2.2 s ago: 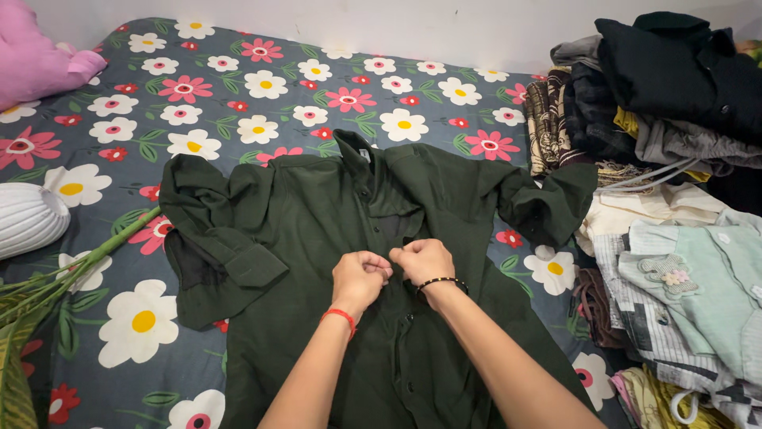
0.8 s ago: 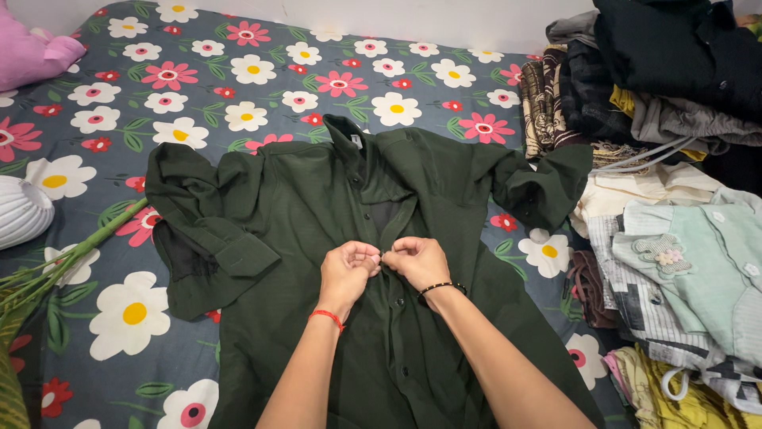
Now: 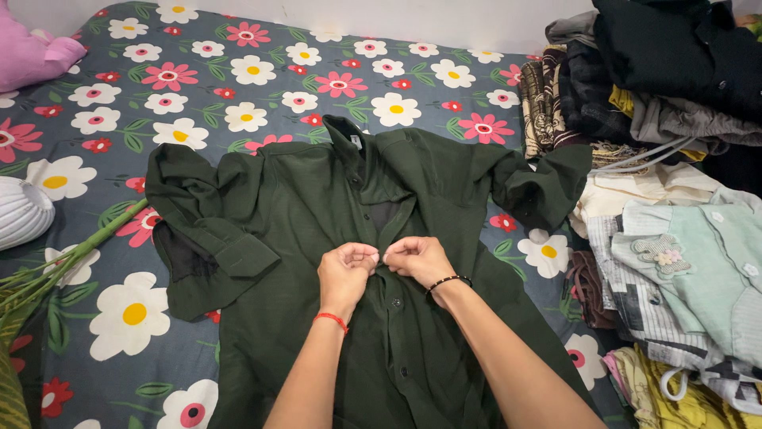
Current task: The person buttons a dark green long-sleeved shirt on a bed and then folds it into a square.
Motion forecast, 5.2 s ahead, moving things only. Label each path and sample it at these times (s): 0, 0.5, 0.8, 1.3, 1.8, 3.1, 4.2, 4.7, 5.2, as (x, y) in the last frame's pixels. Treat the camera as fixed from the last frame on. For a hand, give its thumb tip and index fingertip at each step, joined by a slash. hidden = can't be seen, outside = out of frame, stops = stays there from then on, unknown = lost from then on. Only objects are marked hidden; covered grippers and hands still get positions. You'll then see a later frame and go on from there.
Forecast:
dark green long-sleeved shirt: (377, 274) (377, 273) (376, 274) (376, 275) (377, 274) (374, 262) (373, 255) stops
left hand: (374, 257)/(374, 252) (374, 253)/(368, 249) (370, 254)/(365, 250) (374, 255)/(367, 255) (372, 255)/(366, 259) (383, 257)/(375, 264) (385, 265)/(373, 271) (383, 266)/(371, 269) (374, 262)/(373, 263)

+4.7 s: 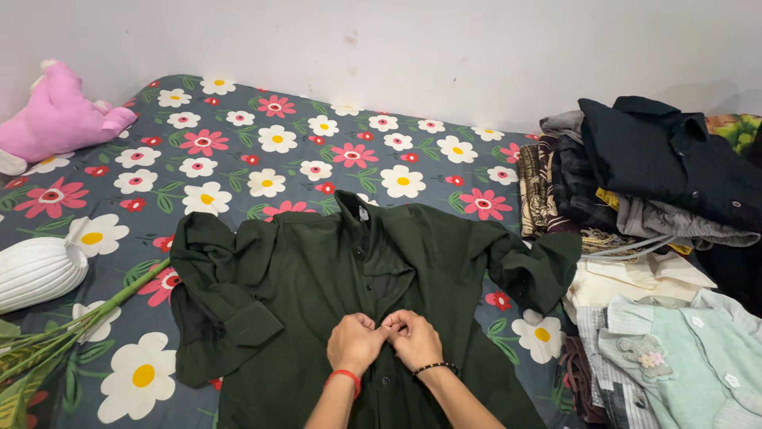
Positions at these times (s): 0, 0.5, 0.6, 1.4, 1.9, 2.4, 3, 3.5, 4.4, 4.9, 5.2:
left hand: (383, 330)/(371, 333) (375, 326)/(373, 326) (374, 326)/(372, 330) (372, 330)/(369, 328) (369, 283)/(364, 279) (375, 290)/(375, 290) (370, 291)/(370, 285) (373, 291)/(359, 285) (369, 285)/(355, 283) stops
right hand: (391, 333)/(387, 328) (386, 328)/(387, 326) (385, 329)/(387, 326) (385, 294)/(398, 312) (387, 282)/(394, 284) (383, 284)/(389, 287) (381, 287)/(380, 285) stops

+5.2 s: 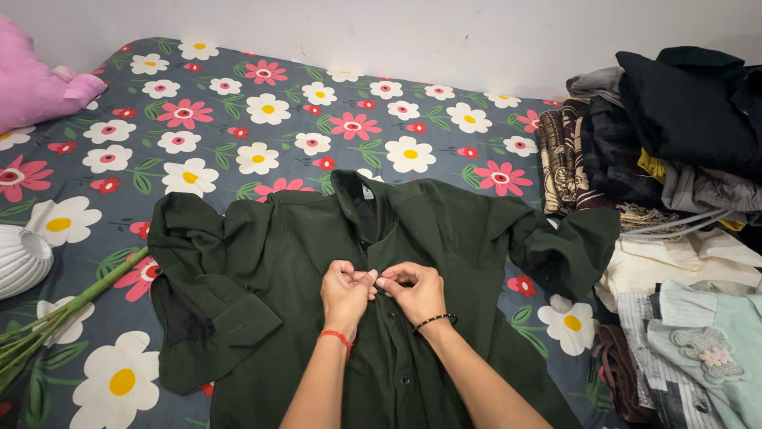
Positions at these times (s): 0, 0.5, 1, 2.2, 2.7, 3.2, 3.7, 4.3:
dark green long-sleeved shirt: (385, 304) (385, 305) (384, 305) (386, 308) (385, 306) (377, 317) (380, 399) (375, 406)
left hand: (373, 272)/(356, 270) (373, 275)/(358, 276) (373, 272)/(355, 270) (375, 282)/(356, 276) (383, 281)/(362, 281) (377, 344)/(365, 330) outside (368, 326)/(346, 321)
right hand: (381, 280)/(385, 276) (381, 284)/(386, 275) (378, 285)/(382, 277) (382, 282)/(384, 280) (387, 283)/(386, 280) (391, 336)/(389, 334) outside (402, 391)/(404, 383)

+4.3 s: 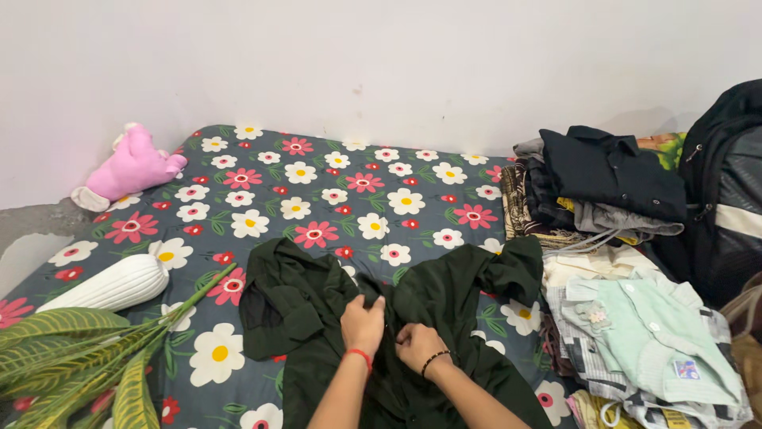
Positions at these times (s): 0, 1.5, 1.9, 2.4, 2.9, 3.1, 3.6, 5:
dark green long-sleeved shirt: (383, 352) (395, 343) (394, 342) (399, 342) (400, 343) stops
left hand: (378, 301)/(365, 300) (387, 292)/(378, 303) (404, 295)/(394, 302) (419, 305)/(407, 308) (420, 305)/(412, 310) (420, 307)/(412, 311) (415, 295)/(415, 305) (423, 316)/(420, 303)
right hand: (400, 345)/(402, 341) (454, 292)/(451, 272) (434, 323)/(445, 325) (447, 289)/(450, 295) (428, 289)/(444, 297) (424, 300)/(441, 294) (425, 302)/(429, 292) (431, 308)/(431, 300)

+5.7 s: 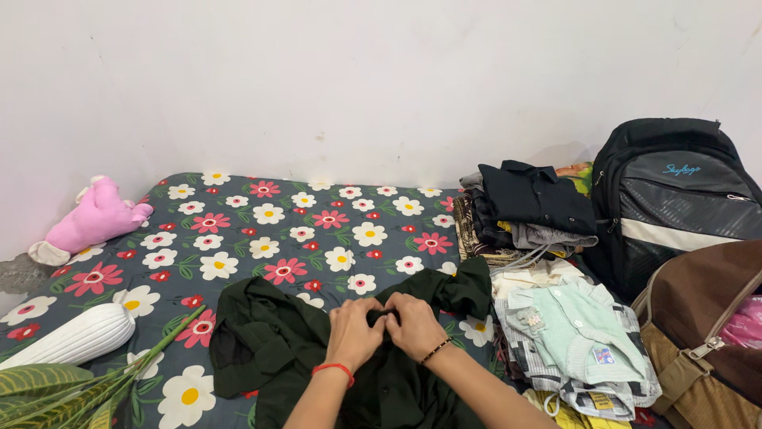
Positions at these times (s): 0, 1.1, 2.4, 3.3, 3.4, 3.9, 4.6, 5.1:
dark green long-sleeved shirt: (374, 357) (357, 367) (356, 357) (364, 361) (367, 360) (376, 361) stops
left hand: (384, 317)/(380, 311) (242, 386)/(199, 400) (254, 384)/(244, 373) (316, 330)/(322, 317) (321, 328)/(329, 318) (346, 313)/(341, 307) (345, 317)/(332, 312) (343, 315)/(340, 303)
right hand: (391, 311)/(391, 306) (320, 348)/(306, 334) (283, 367)/(283, 359) (339, 315)/(345, 307) (344, 315)/(348, 308) (359, 312)/(360, 308) (358, 319)/(360, 306) (366, 326)/(366, 321)

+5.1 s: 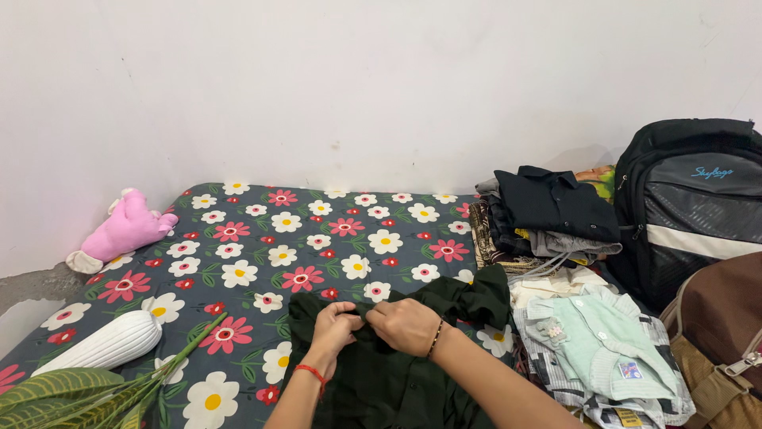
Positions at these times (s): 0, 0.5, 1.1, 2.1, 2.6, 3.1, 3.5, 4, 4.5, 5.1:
dark green long-sleeved shirt: (391, 363) (387, 360) (388, 358) (396, 357) (396, 360) (396, 358) (397, 349) (399, 340) (399, 339) (398, 349)
left hand: (358, 318)/(354, 306) (368, 304)/(371, 294) (372, 284)/(368, 287) (383, 293)/(379, 290) (383, 296)/(385, 285) (380, 305)/(379, 298) (386, 310)/(385, 300) (379, 319)/(377, 300) (453, 297)/(447, 289) (426, 290)/(413, 279)
right hand: (380, 329)/(380, 324) (379, 313)/(378, 299) (381, 289)/(387, 284) (389, 297)/(393, 292) (395, 293)/(392, 283) (390, 308)/(389, 298) (403, 312)/(399, 307) (479, 325)/(484, 310) (443, 260)/(442, 247) (463, 250)/(464, 242)

